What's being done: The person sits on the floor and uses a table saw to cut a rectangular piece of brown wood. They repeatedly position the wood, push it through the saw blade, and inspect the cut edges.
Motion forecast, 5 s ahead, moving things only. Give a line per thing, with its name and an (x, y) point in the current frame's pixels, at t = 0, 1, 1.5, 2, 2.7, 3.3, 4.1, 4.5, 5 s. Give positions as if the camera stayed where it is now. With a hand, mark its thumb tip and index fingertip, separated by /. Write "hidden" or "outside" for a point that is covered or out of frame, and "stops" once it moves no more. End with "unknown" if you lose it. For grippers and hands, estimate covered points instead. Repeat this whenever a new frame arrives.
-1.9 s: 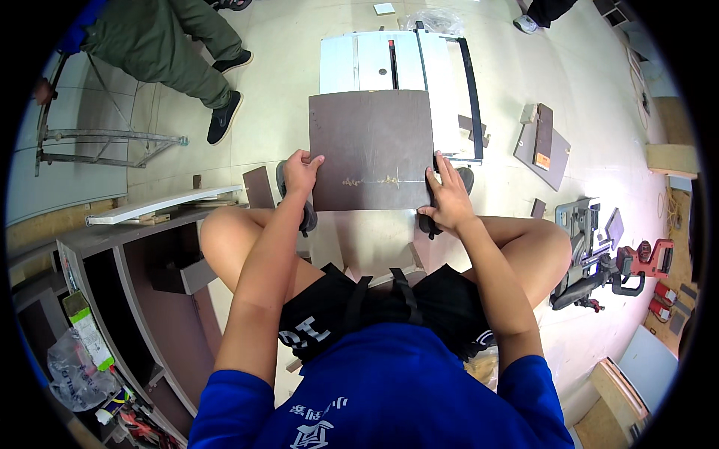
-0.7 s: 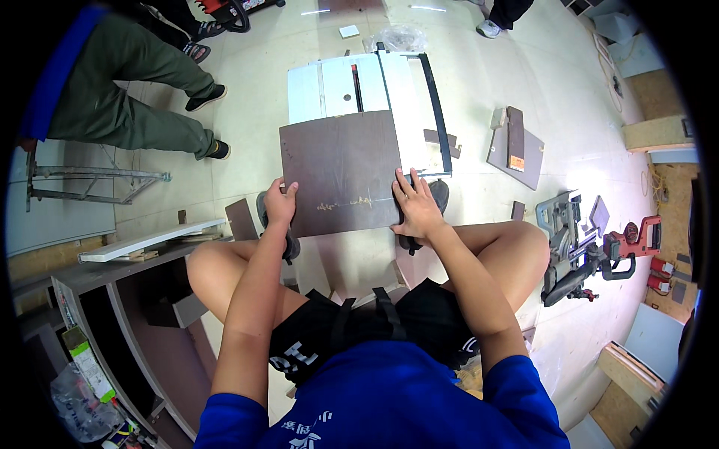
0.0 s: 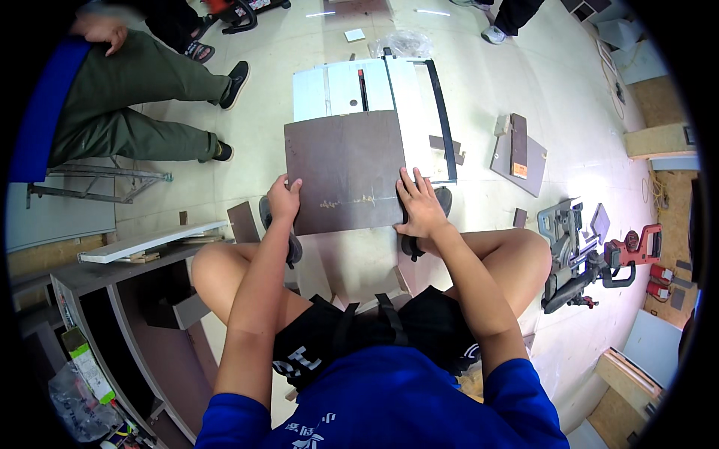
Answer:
left hand: (300, 180)/(289, 176) (299, 176)/(286, 177) (299, 173)/(286, 175) (300, 172)/(287, 174) (299, 170)/(286, 172) (298, 168)/(287, 171) (299, 168)/(285, 170) (310, 200)/(288, 167) (313, 224)/(296, 173)
right hand: (400, 226)/(400, 182) (320, 218)/(310, 227) (320, 215)/(308, 225) (320, 214)/(309, 223) (320, 212)/(309, 222) (320, 211)/(310, 220) (322, 227)/(316, 198) (326, 224)/(317, 191) (327, 223)/(317, 190)

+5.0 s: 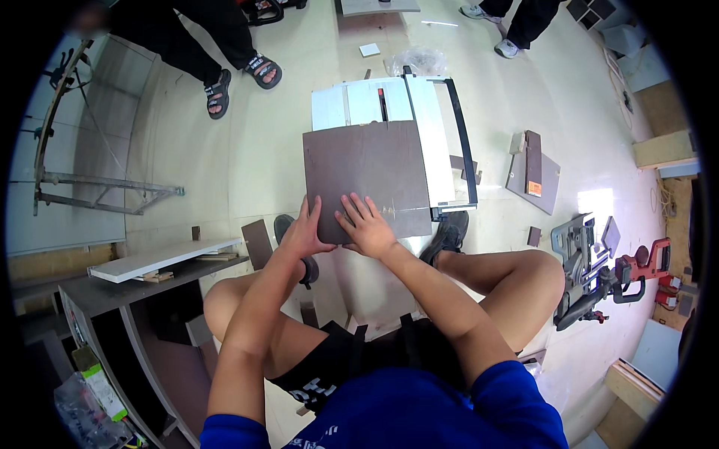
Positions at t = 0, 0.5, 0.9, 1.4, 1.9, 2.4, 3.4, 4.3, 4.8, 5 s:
brown wooden panel: (367, 182) (367, 181) (368, 182) (367, 192) (367, 199) (369, 201) (369, 197) (367, 184) stops
left hand: (332, 248)/(316, 195) (334, 246)/(321, 194) (333, 250)/(325, 198) (333, 258)/(324, 207) (334, 268)/(326, 216) (337, 266)/(328, 215) (338, 264)/(324, 216) (335, 249)/(326, 214) stops

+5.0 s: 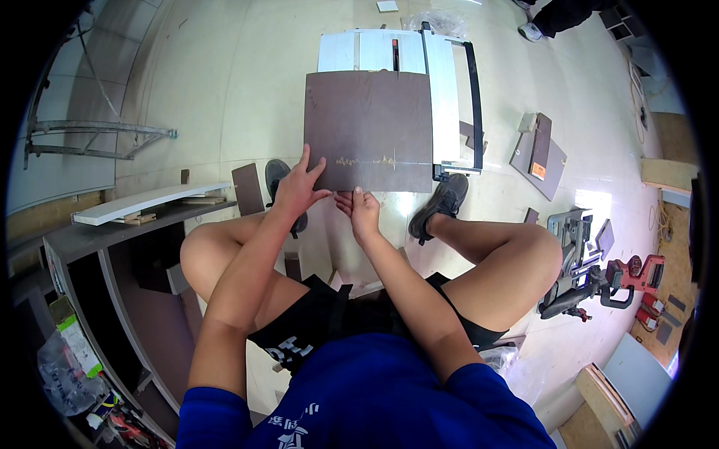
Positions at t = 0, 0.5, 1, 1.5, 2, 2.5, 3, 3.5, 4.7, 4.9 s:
right hand: (358, 186)/(348, 192) (358, 186)/(348, 190) (359, 185)/(347, 190) (358, 184)/(348, 190) (359, 184)/(348, 189) (359, 183)/(348, 189) (359, 183)/(349, 189) (357, 184)/(347, 187) (367, 168)/(366, 167) (362, 179)/(363, 178)

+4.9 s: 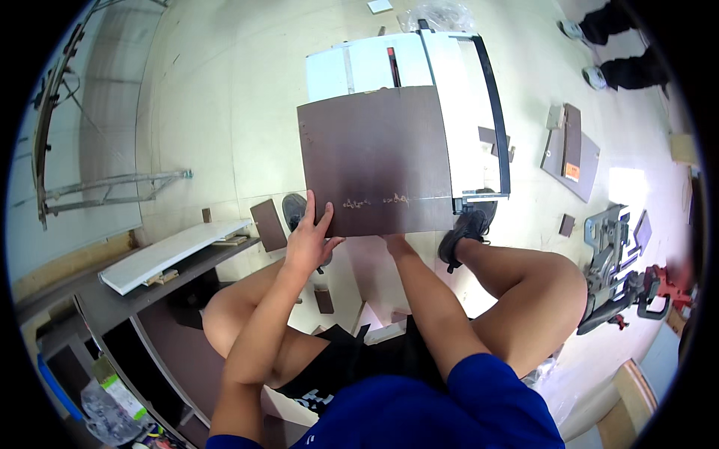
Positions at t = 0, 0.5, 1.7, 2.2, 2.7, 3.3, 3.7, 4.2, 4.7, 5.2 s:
brown wooden panel: (376, 161) (376, 157) (378, 166) (377, 159) (380, 165) (385, 202) stops
left hand: (341, 241)/(331, 205) (343, 236)/(333, 201) (343, 242)/(335, 210) (344, 234)/(334, 201) (335, 227)/(322, 216) (336, 240)/(333, 237) (334, 222)/(335, 227) stops
right hand: (382, 207)/(383, 205) (416, 218)/(411, 223) (417, 222)/(415, 226) (418, 213)/(416, 219) (419, 229)/(417, 230) (416, 256)/(409, 253) (415, 157)/(417, 172) (411, 86)/(420, 87) (410, 89)/(419, 91) (429, 224)/(421, 182)

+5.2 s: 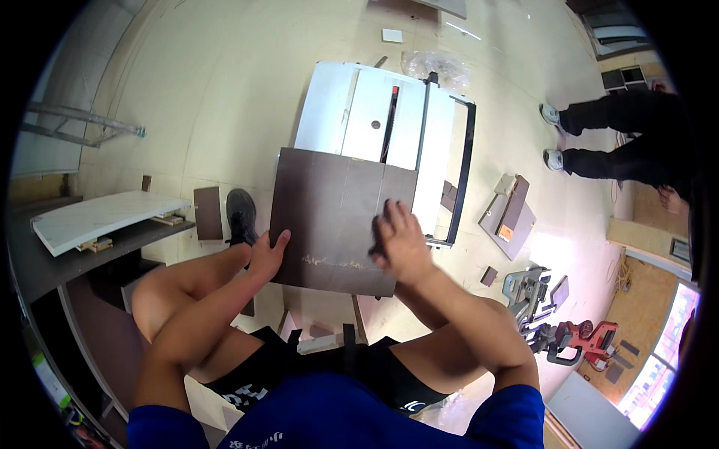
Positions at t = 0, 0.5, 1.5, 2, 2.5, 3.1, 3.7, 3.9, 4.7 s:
brown wooden panel: (340, 222) (342, 213) (342, 211) (335, 237) (333, 237) (332, 235) (331, 236) (333, 235) (341, 230)
left hand: (289, 231)/(285, 234) (286, 218)/(280, 223) (290, 218)/(282, 212) (283, 246)/(277, 238) (282, 242)/(275, 235) (280, 240)/(275, 236) (280, 237)/(274, 232) (280, 237)/(275, 234) (288, 237)/(281, 235)
right hand: (381, 255)/(384, 217) (363, 286)/(354, 233) (361, 236)/(364, 200) (351, 162)/(372, 138) (343, 155)/(371, 132) (353, 222)/(361, 198) (382, 138)/(393, 134) (388, 133)/(394, 138) (397, 128)/(407, 132)

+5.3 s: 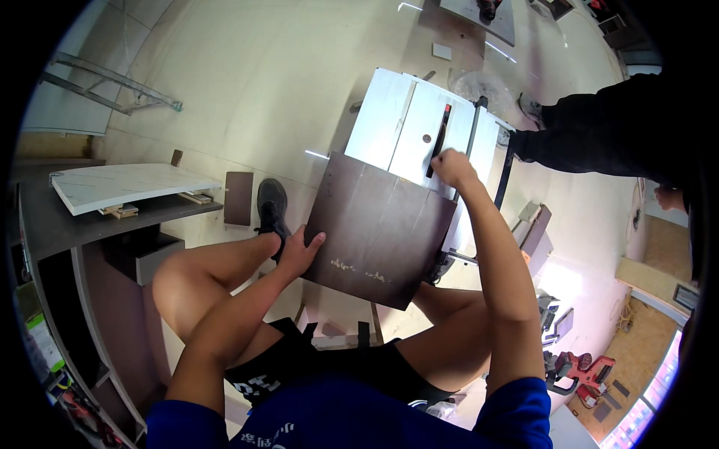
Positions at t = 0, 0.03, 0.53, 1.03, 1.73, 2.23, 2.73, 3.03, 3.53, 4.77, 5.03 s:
brown wooden panel: (376, 232) (377, 233) (378, 230) (375, 230) (360, 210) (360, 209) (368, 211) (363, 210) (371, 223) (360, 222) (359, 223)
left hand: (325, 234)/(314, 229) (325, 234)/(314, 229) (326, 234)/(315, 229) (325, 230)/(317, 229) (313, 212)/(305, 209) (320, 208)/(309, 196) (323, 215)/(312, 209) (317, 213)/(310, 210) (327, 226)/(321, 228) (312, 227)/(309, 228) (314, 225)/(313, 227)
right hand: (436, 156)/(443, 160) (436, 159)/(444, 162) (447, 145)/(452, 147) (438, 195)/(438, 190) (334, 318)/(332, 308) (332, 302)/(329, 291) (339, 303)/(335, 291) (342, 302)/(338, 290) (401, 259)/(398, 235) (469, 192)/(465, 180) (500, 179)/(495, 171)

